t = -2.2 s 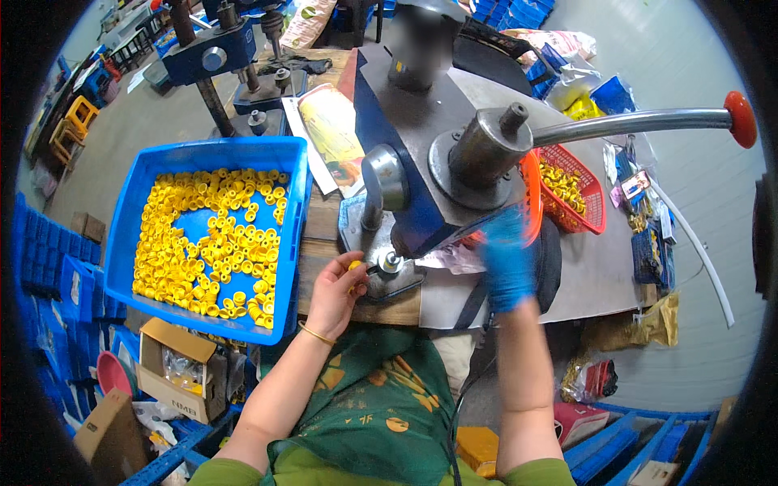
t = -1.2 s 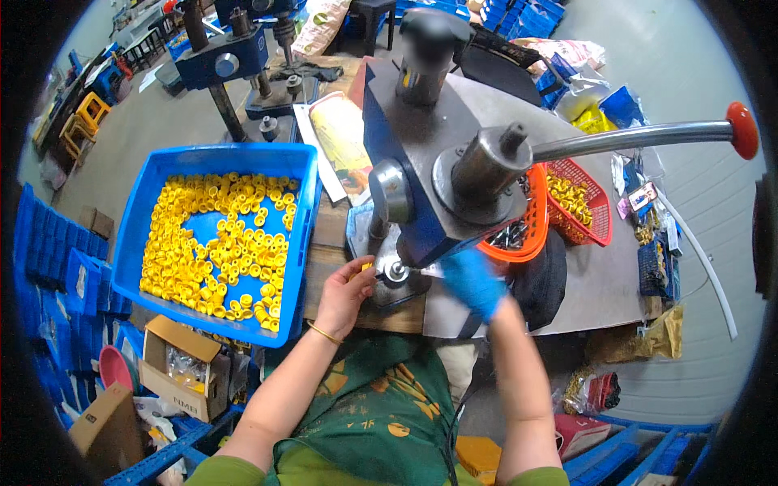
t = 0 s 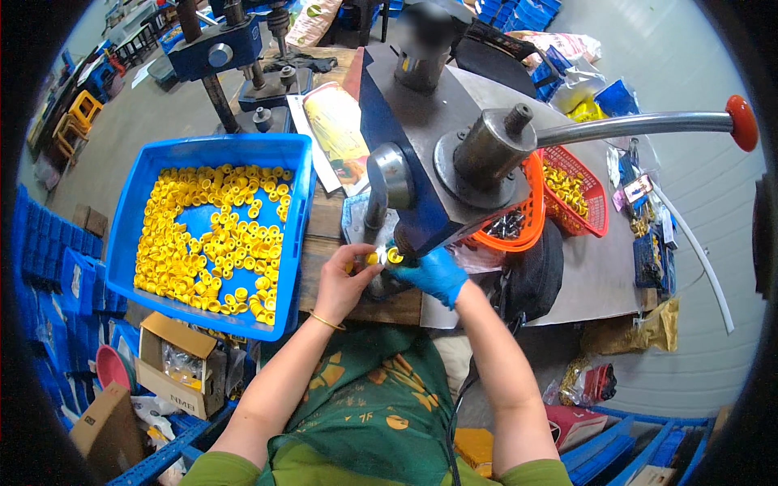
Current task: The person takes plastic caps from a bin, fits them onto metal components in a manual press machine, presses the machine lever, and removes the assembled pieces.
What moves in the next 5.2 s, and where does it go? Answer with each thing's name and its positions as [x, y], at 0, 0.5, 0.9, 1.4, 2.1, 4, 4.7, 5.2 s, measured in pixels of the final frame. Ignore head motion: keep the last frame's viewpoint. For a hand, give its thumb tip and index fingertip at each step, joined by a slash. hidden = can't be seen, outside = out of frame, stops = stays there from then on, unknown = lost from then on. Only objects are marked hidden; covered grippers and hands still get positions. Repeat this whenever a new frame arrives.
metal press lever with red knob: [644, 123] [637, 176] [541, 275] [639, 119] [639, 119] [633, 117] [647, 123] [647, 123]
small handful of yellow plastic caps: [365, 261] [381, 270] [369, 259] [375, 250] hidden [369, 251] hidden hidden
left hand: [377, 270]/[371, 253] [387, 281]/[384, 260] [384, 262]/[379, 246] [374, 251]/[376, 241] [372, 259]/[373, 245] [372, 257]/[372, 248] [377, 280]/[376, 264] [273, 253]/[270, 232]
right hand: [396, 266]/[398, 244] [754, 172]/[724, 79] [519, 317]/[540, 249] [402, 261]/[401, 239] [480, 180]/[482, 173] [631, 180]/[606, 138] [402, 267]/[403, 248] [393, 271]/[397, 252]

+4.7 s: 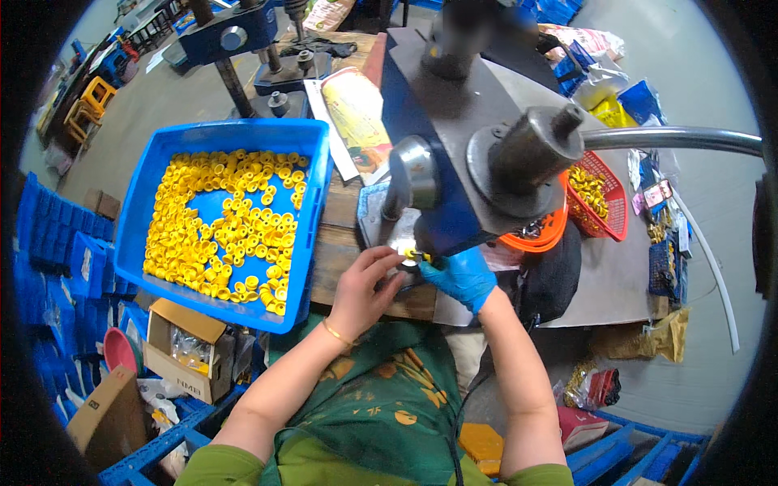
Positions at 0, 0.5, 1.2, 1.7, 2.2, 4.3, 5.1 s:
metal press lever with red knob: [681, 139] [681, 139] [622, 273] [639, 252] [639, 254] [691, 143] [691, 143]
handful of yellow plastic caps: hidden [272, 238] [264, 216] [234, 219] [245, 207] [389, 263] [406, 262]
yellow cap with black metal pin: [422, 256] [419, 255] [424, 257] [424, 257] [424, 257] [434, 250] [601, 174]
left hand: [400, 276]/[401, 260] [292, 240]/[290, 218] [269, 207]/[273, 205] [233, 190]/[242, 191] [235, 185]/[243, 186] [391, 249]/[391, 240] [421, 264]/[421, 249]
right hand: [425, 264]/[428, 244] [416, 267]/[422, 247] [681, 339]/[682, 267] [707, 332]/[705, 276] [712, 338]/[705, 271] [457, 249]/[454, 232] [584, 178]/[590, 172]

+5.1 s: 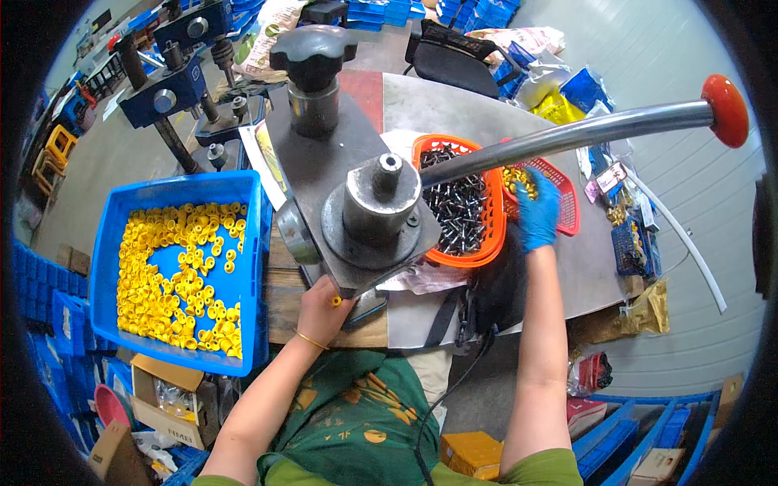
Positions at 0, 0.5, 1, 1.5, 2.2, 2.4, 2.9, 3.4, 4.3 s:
metal press lever with red knob: [590, 131] [590, 131] [590, 131] [592, 175] [598, 126] stops
handful of yellow plastic caps: [337, 300] [330, 296] [317, 308] [321, 309] [319, 298] [316, 291] [316, 294] [311, 310] [331, 300]
left hand: [354, 299]/[351, 285] [343, 298]/[337, 285] [315, 290]/[319, 284] [320, 290]/[326, 286] [333, 296]/[333, 285] [333, 293]/[333, 282] [333, 296]/[330, 284] [309, 293]/[318, 285] [332, 287]/[337, 278]
right hand: [513, 183]/[520, 176] [433, 210]/[432, 208] [353, 292]/[353, 281] [741, 147]/[698, 73] [385, 288]/[384, 275] [350, 299]/[351, 283] [355, 295]/[354, 280] [453, 209]/[456, 175] [368, 291]/[362, 275]

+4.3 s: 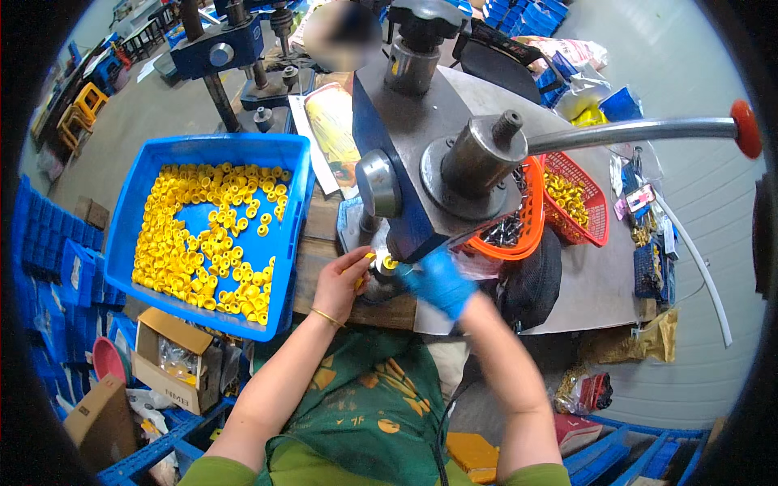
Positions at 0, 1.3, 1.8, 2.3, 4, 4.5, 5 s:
metal press lever with red knob: [642, 130] [642, 130] [642, 130] [642, 130] [642, 130] [642, 130] [587, 246]
handful of yellow plastic caps: [363, 273] [348, 276] [351, 274] [343, 271] [353, 267] [353, 269] [347, 264]
yellow cap with black metal pin: hidden [377, 266] [387, 264] [386, 258] [400, 267] [390, 260] [390, 257]
left hand: [367, 260]/[372, 252] [347, 262]/[355, 257] [348, 262]/[353, 257] [340, 257]/[348, 253] [374, 271]/[366, 255] [370, 273]/[363, 257] [364, 262]/[361, 253]
right hand: [405, 266]/[400, 249] [500, 226]/[500, 219] [398, 265]/[409, 266] [547, 178]/[531, 148] [399, 274]/[407, 255] [396, 269]/[401, 256] [638, 293]/[633, 229]

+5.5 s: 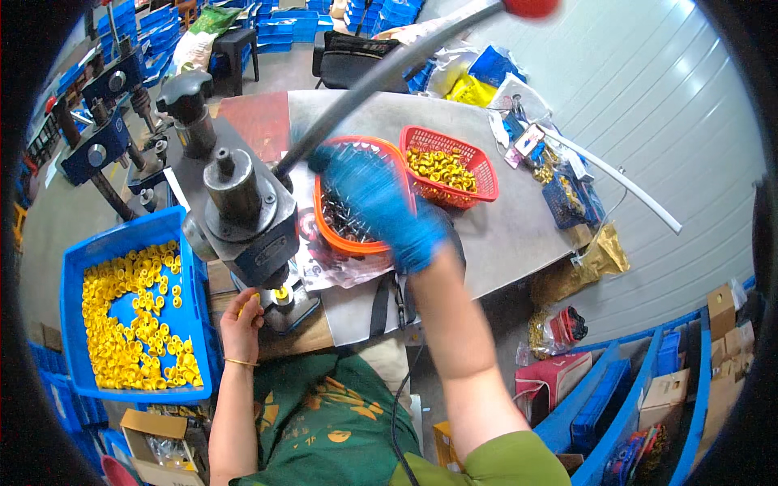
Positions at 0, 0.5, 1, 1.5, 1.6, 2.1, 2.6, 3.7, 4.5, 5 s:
metal press lever with red knob: [395, 67] [395, 67] [395, 67] [395, 67] [395, 67] [395, 67] [395, 67] [426, 78] [392, 70] [392, 70]
handful of yellow plastic caps: [244, 311] [257, 306] [247, 311] [251, 320] [252, 322] [259, 312] [238, 320] [270, 310] [255, 314] [253, 318]
yellow cap with black metal pin: [281, 293] [349, 197] hidden hidden hidden hidden hidden hidden hidden hidden
yellow cap with black metal pin: hidden [269, 299] [278, 298] [278, 298] [278, 298] [278, 298] [278, 298] [278, 298] [278, 298] [287, 299]
left hand: [253, 299]/[252, 291] [272, 300]/[265, 299] [261, 302]/[260, 300] [245, 305]/[251, 303] [245, 306]/[252, 304] [250, 297]/[257, 296] [226, 307]/[234, 308] [259, 301]/[263, 294] [255, 299]/[255, 293] [276, 309]/[271, 302]
right hand: [349, 206]/[326, 183] [348, 203]/[356, 190] [352, 203]/[359, 199] [352, 193]/[349, 185] [351, 192]/[344, 185] [361, 186]/[353, 180] [317, 237]/[317, 229] [602, 66]/[532, 8] [297, 271]/[285, 251] [288, 295]/[289, 275]

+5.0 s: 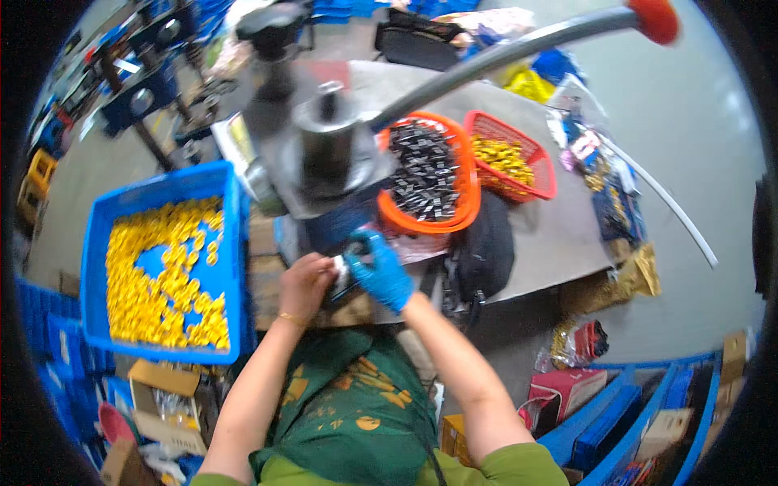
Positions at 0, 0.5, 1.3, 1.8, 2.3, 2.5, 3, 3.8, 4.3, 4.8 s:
metal press lever with red knob: [504, 53] [504, 53] [521, 232] [525, 57] [525, 57] [525, 57] [525, 57] [525, 57] [511, 227] [491, 44]
handful of yellow plastic caps: [304, 277] [301, 281] [300, 278] [303, 276] [319, 268] [311, 273] [292, 287] [300, 275] [306, 274] [307, 271]
yellow cap with black metal pin: [348, 261] [345, 259] [339, 256] [339, 256] [465, 157] hidden hidden hidden hidden hidden
left hand: [332, 271]/[327, 263] [295, 264]/[304, 254] [299, 258]/[305, 252] [299, 260]/[303, 252] [336, 263]/[328, 264] [339, 267]/[330, 271] [292, 269]/[292, 257] [295, 258]/[301, 247] [304, 258]/[307, 253] [307, 260]/[306, 251]
right hand: [349, 257]/[353, 237] [339, 265]/[352, 251] [573, 279]/[554, 197] [398, 205]/[394, 165] [456, 166]/[462, 155] [496, 148]/[501, 135] [406, 188]/[405, 182] [360, 239]/[356, 219] [563, 274]/[550, 199] [415, 171]/[391, 148]

